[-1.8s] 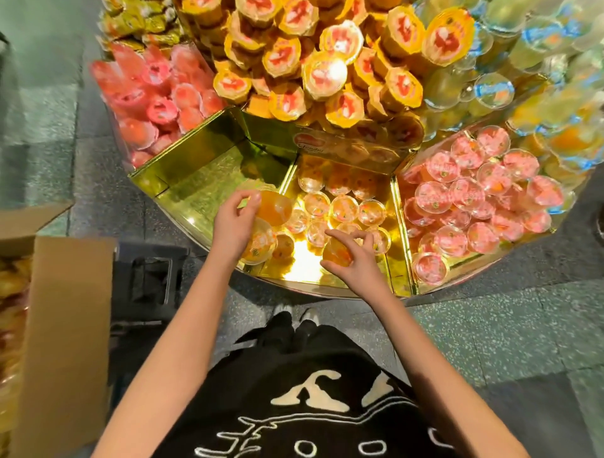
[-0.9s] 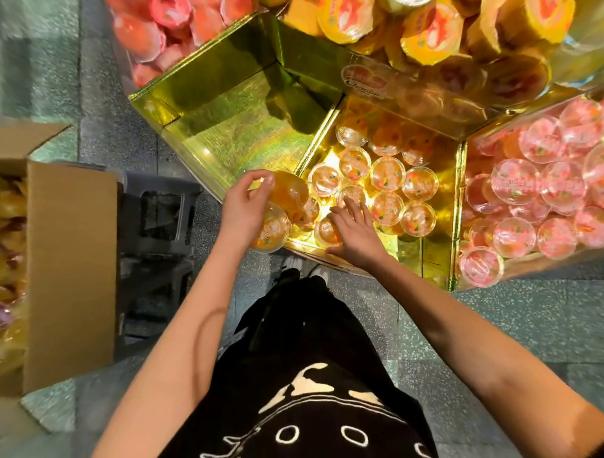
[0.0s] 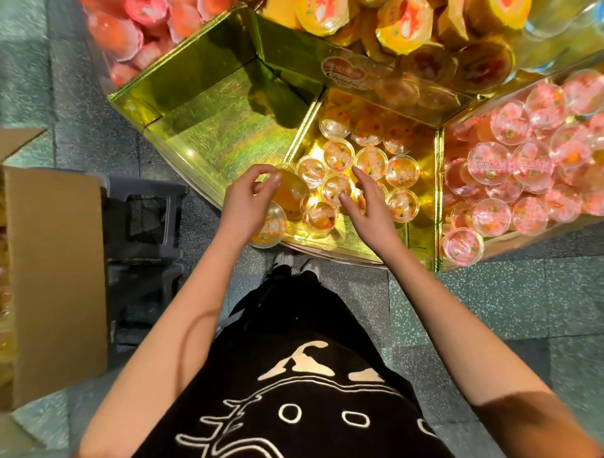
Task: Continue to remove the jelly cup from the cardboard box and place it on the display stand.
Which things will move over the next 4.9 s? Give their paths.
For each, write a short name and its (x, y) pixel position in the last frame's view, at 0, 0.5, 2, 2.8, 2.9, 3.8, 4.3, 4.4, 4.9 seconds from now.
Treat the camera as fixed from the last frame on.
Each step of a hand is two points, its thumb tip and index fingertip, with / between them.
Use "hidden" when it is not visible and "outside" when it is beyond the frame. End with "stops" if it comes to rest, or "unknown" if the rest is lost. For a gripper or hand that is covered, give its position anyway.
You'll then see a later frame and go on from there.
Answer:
orange jelly cup: (289, 192) (361, 209) (349, 224) (350, 223) (351, 223) hidden hidden hidden hidden
orange jelly cup: (267, 225) (313, 225) (320, 189) (314, 195) (314, 195) (375, 222) (390, 236) (387, 240) (385, 236)
left hand: (282, 176)/(282, 171) (346, 183)/(343, 185) (308, 176)/(321, 166) (303, 183)/(317, 173) (303, 183)/(317, 172) (380, 245)/(383, 206) (374, 248)/(398, 216) (367, 242)/(395, 219) (372, 248)/(392, 217)
right hand: (340, 195)/(351, 166) (357, 224)/(366, 191) (344, 245)/(351, 212) (353, 243)/(349, 207) (352, 243)/(350, 206) (394, 252)/(393, 227) (423, 239)/(427, 229) (422, 241)/(425, 232) (413, 251)/(416, 241)

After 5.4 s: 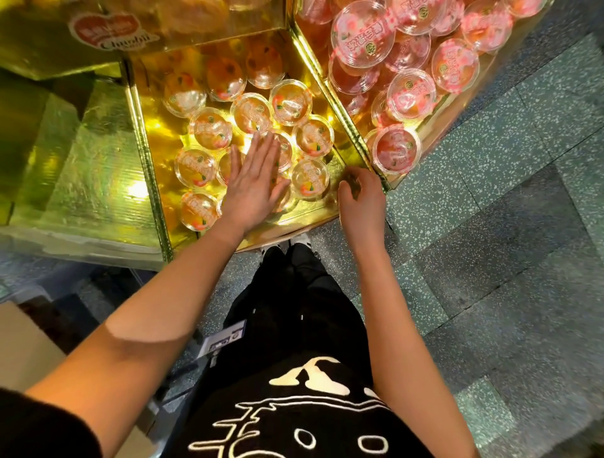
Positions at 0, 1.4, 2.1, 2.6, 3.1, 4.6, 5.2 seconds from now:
orange jelly cup: hidden hidden (23, 453) (23, 453) (21, 455) outside outside
left hand: (290, 182)/(276, 142) outside outside outside outside outside outside
right hand: (345, 184)/(346, 168) outside outside outside outside/(35, 456) outside outside

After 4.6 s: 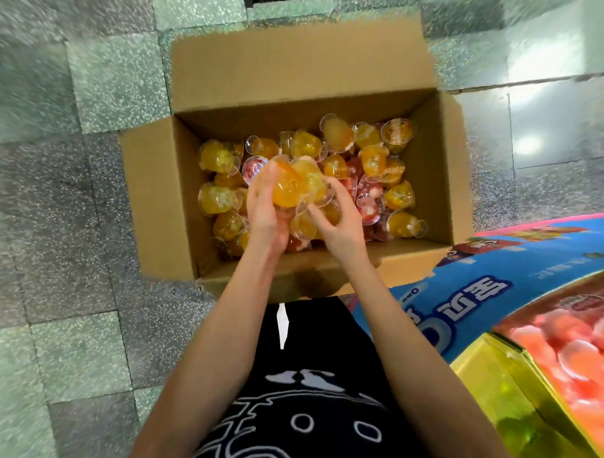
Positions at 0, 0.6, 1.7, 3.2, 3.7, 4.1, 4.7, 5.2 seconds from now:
orange jelly cup: (319, 217) (333, 315) outside outside outside outside outside outside
orange jelly cup: (286, 183) (355, 259) outside outside outside outside outside outside
orange jelly cup: (310, 179) (334, 254) outside hidden hidden hidden hidden hidden
left hand: (281, 164)/(283, 167) (381, 272)/(368, 230) outside outside outside outside outside outside
right hand: (310, 205)/(321, 179) (380, 292)/(379, 282) outside outside outside outside outside outside

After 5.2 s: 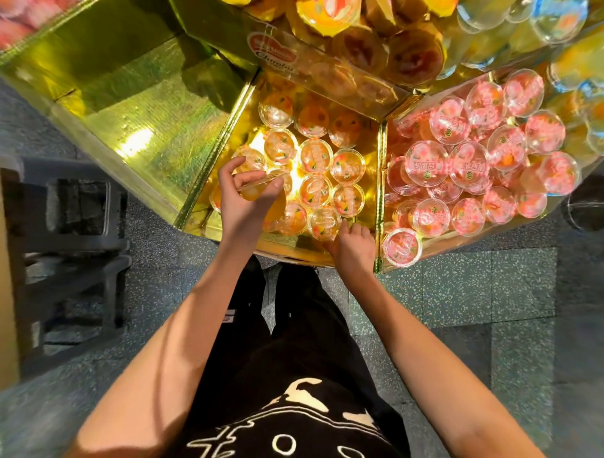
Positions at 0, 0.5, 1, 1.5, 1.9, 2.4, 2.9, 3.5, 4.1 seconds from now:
orange jelly cup: (265, 195) (261, 195) (256, 192) (285, 179) (301, 182) (329, 194) (344, 129) (352, 128) (353, 123)
orange jelly cup: hidden hidden hidden hidden (286, 173) (284, 188) (288, 129) (296, 121) (303, 117)
left hand: (281, 183)/(248, 161) (277, 179)/(244, 159) (267, 178)/(239, 158) (303, 169)/(289, 142) (319, 174)/(316, 136) (307, 193)/(300, 167) (305, 142)/(290, 108) (305, 141)/(306, 112) (308, 137)/(306, 111)
right hand: (326, 240)/(348, 217) (327, 242)/(347, 220) (324, 236)/(347, 224) (296, 192)/(317, 142) (323, 168)/(311, 163) (322, 193)/(336, 171) (330, 140)/(345, 141) (340, 139)/(352, 134) (340, 126)/(356, 137)

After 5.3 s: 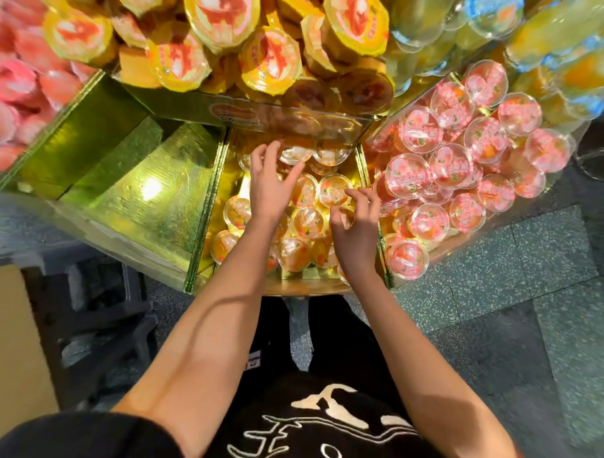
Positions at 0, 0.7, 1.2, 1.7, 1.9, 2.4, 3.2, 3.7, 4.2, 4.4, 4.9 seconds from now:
left hand: (301, 164)/(282, 143) (51, 339)/(4, 324) outside outside outside outside outside outside outside outside outside
right hand: (336, 208)/(346, 192) (130, 300)/(131, 255) outside outside outside outside outside outside outside outside outside

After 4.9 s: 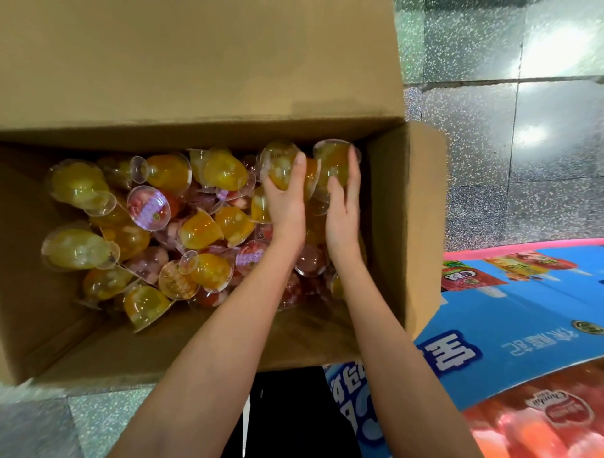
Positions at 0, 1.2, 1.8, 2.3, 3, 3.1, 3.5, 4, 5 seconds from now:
orange jelly cup: (335, 164) (326, 286) outside outside outside outside outside outside outside
orange jelly cup: (294, 172) (235, 271) hidden outside outside outside outside outside outside
left hand: (304, 159)/(265, 161) (256, 290)/(220, 221) unknown
right hand: (334, 181)/(348, 152) (306, 319)/(346, 292) unknown

